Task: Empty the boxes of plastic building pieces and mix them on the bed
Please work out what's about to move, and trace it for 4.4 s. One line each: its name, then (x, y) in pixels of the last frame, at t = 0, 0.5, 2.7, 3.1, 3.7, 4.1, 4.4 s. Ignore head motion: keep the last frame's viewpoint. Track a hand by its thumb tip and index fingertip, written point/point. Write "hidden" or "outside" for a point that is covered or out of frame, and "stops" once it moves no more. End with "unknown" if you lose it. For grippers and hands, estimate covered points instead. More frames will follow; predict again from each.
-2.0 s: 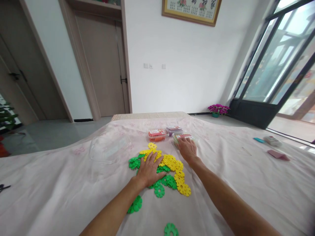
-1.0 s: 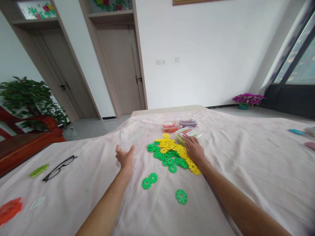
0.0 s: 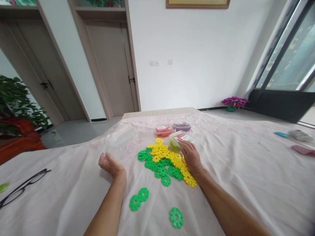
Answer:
clear box for lime-green pieces: (180, 141) (164, 147) (165, 149) (164, 146) (163, 142) (159, 142) (157, 134)
clear labelled lid of lime-green box: (182, 137) (166, 142) (171, 138) (175, 137) (179, 135) (182, 133) (186, 130)
bunch of lime-green building pieces: (177, 143) (162, 149) (166, 150) (164, 147) (165, 143) (173, 159) (173, 159)
left hand: (109, 152)/(105, 151) (168, 154)/(158, 139) unknown
right hand: (182, 148)/(178, 143) (176, 154)/(171, 148) (177, 141)/(175, 141) unknown

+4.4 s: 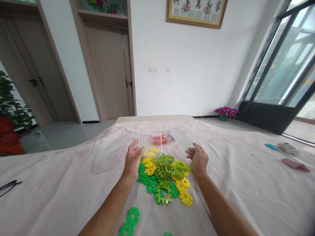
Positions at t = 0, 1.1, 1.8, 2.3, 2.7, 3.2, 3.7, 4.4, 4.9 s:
clear box for lime-green pieces: (151, 142) (154, 146) (116, 138) (111, 136) (107, 141) (108, 144) (106, 147) (107, 144) (107, 144)
clear labelled lid of lime-green box: (181, 139) (158, 142) (119, 135) (113, 134) (109, 139) (110, 142) (109, 144) hidden hidden
pile of green and yellow flower discs: (165, 180) (165, 180) (165, 180) (165, 180) (165, 180) (165, 180) (165, 180) (157, 178) (157, 179)
bunch of lime-green building pieces: (168, 172) (168, 172) (168, 172) (168, 172) (168, 172) (168, 172) (168, 172) (164, 179) (155, 178)
left hand: (144, 146)/(138, 142) (143, 148)/(143, 149) (109, 143)/(111, 144) (101, 139)/(102, 139) (98, 141)/(92, 133) (100, 140)/(96, 136) (96, 140)/(95, 143) (159, 196)/(160, 166) (139, 174)/(143, 163)
right hand: (195, 146)/(193, 144) (187, 140)/(179, 140) (174, 154)/(171, 150) (174, 155)/(171, 151) (174, 155)/(171, 152) (174, 155)/(172, 151) (179, 153)/(176, 151) (166, 159)/(160, 154) (160, 164)/(157, 158)

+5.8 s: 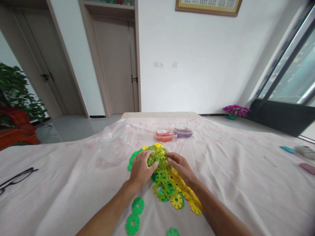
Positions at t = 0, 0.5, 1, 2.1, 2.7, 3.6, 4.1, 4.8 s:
clear box for orange pieces: (165, 136) (165, 136) (163, 135) (154, 152) (158, 156) (154, 155) (156, 156) (157, 150)
clear labelled lid of orange box: (165, 132) (165, 132) (163, 131) (157, 148) (161, 152) (174, 146) (181, 137) (173, 151)
bunch of lime-green building pieces: (161, 173) (159, 181) (157, 178) (156, 187) stops
bunch of orange building pieces: (165, 138) (165, 138) (162, 137) (153, 154) (158, 157) (160, 158) (172, 169) (172, 169)
left hand: (155, 162)/(153, 152) (149, 157)/(152, 153) (147, 156)/(151, 156) (162, 161)/(148, 145) (158, 162)/(159, 150) (153, 161)/(153, 152) (150, 162)/(156, 157) (158, 165)/(142, 149)
right hand: (169, 160)/(166, 155) (171, 155)/(166, 158) (165, 140)/(162, 136) (167, 162)/(163, 161) (165, 153)/(168, 160) (183, 143)/(185, 150) (192, 139)/(192, 145) (189, 137)/(185, 147)

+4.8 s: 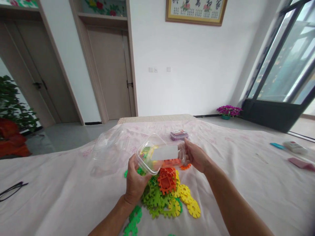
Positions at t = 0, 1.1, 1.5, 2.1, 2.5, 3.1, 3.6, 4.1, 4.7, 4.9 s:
clear box for lime-green pieces: (109, 146) (109, 146) (109, 146) (109, 146) (109, 146) (108, 144) (94, 145) (90, 144) stops
clear box for orange pieces: (152, 155) (60, 187) (43, 195) (20, 206) (3, 215) (3, 215) (3, 215) (3, 215) (3, 212) outside
clear labelled lid of orange box: (167, 155) (79, 176) (61, 184) (35, 196) (14, 206) (14, 206) (14, 206) (14, 206) (13, 204) (4, 208)
empty clear plastic boxes: (108, 157) (108, 157) (108, 157) (108, 157) (108, 157) (108, 153) (95, 154) (92, 153) (90, 156) (90, 156)
left hand: (154, 170)/(138, 154) (60, 206)/(33, 193) unknown
right hand: (183, 140)/(179, 149) (177, 147)/(174, 154) (175, 152)/(174, 157) (174, 156)/(174, 160) (174, 157)/(174, 160) (174, 157)/(174, 160) (174, 157)/(174, 160) (175, 156)/(174, 158) (181, 153)/(179, 151) (175, 155)/(173, 154)

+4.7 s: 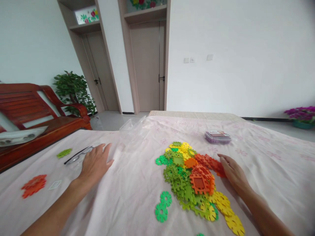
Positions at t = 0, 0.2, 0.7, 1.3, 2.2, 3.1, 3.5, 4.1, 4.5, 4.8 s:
clear box for orange pieces: (89, 161) (85, 162) (86, 162) (96, 157) stops
clear labelled lid of orange box: (92, 158) (88, 159) (89, 158) (98, 154) stops
clear box of purple pieces: (218, 137) (218, 137) (218, 137) (218, 137) (218, 138) (199, 150) (187, 158) (201, 160) (193, 155) (191, 156)
bunch of lime-green building pieces: (182, 185) (182, 185) (179, 189) (182, 198) (190, 197) stops
bunch of orange building pieces: (203, 174) (203, 174) (197, 180) (198, 182) (198, 169) (198, 171) (200, 189) stops
left hand: (109, 157)/(110, 145) (99, 160)/(102, 150) (109, 154)/(110, 143) (200, 201)/(197, 171) (191, 169)/(192, 165) (190, 168)/(175, 147) (191, 168)/(180, 150) (186, 168)/(184, 153) (181, 158)/(183, 152) (180, 156)/(188, 156)
right hand: (222, 158)/(218, 155) (213, 159)/(209, 157) (206, 158)/(198, 156) (208, 161)/(200, 160) (215, 145)/(214, 138) (198, 139)/(199, 141) (185, 154)/(182, 158) (187, 160)/(188, 161) (194, 152)/(191, 148) (198, 154)/(191, 148)

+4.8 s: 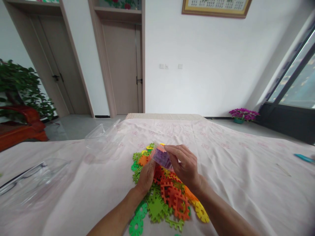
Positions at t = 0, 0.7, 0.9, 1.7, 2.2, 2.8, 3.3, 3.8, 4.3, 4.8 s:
left hand: (155, 159)/(163, 157) (153, 158)/(161, 155) (153, 158)/(161, 153) stops
right hand: (170, 154)/(164, 150) (171, 158)/(164, 157) (171, 158)/(164, 156) (170, 158)/(163, 155) (170, 159)/(164, 156) (171, 158)/(164, 156) (168, 158)/(163, 150) (171, 156)/(165, 149) (171, 160)/(165, 151) (171, 160)/(165, 152)

